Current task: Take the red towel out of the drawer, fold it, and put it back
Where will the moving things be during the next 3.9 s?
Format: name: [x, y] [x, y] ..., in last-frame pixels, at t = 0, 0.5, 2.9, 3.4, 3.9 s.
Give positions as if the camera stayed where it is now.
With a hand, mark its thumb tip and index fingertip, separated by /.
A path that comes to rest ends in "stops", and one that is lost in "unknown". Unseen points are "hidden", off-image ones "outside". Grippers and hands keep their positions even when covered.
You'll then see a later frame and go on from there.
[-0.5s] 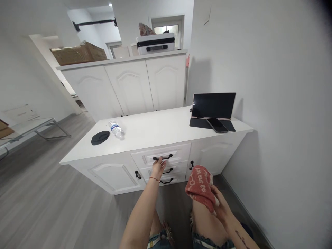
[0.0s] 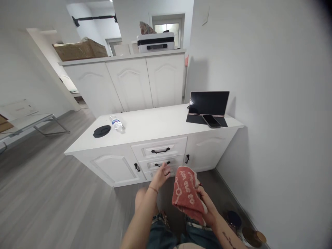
red patterned towel: [188, 194] [180, 237] [191, 164] [187, 167] [179, 173]
white drawer with black handle: [161, 163] [161, 163] [164, 172] [165, 179] [168, 191]
left hand: [164, 162]/[166, 165] [165, 231]/[176, 230] [162, 176]/[162, 174] [163, 182]/[166, 187] [167, 194]/[166, 203]
right hand: [191, 189]/[190, 188] [186, 222]/[178, 221] [194, 163]/[194, 161] [192, 163]/[192, 162] [182, 167]/[184, 165]

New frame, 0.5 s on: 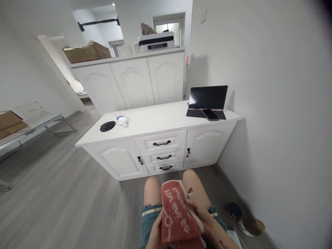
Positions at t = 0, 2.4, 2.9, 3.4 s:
red patterned towel: [178, 214] [191, 156] [187, 159] [179, 165]
white drawer with black handle: [164, 156] [165, 166] [167, 172] [170, 182]
left hand: [165, 208]/[175, 210] [164, 169]/[164, 167] [165, 174]/[168, 178] [168, 185]/[168, 193]
right hand: [184, 203]/[177, 202] [194, 155]/[194, 154] [192, 155]/[192, 154] [183, 159]/[184, 157]

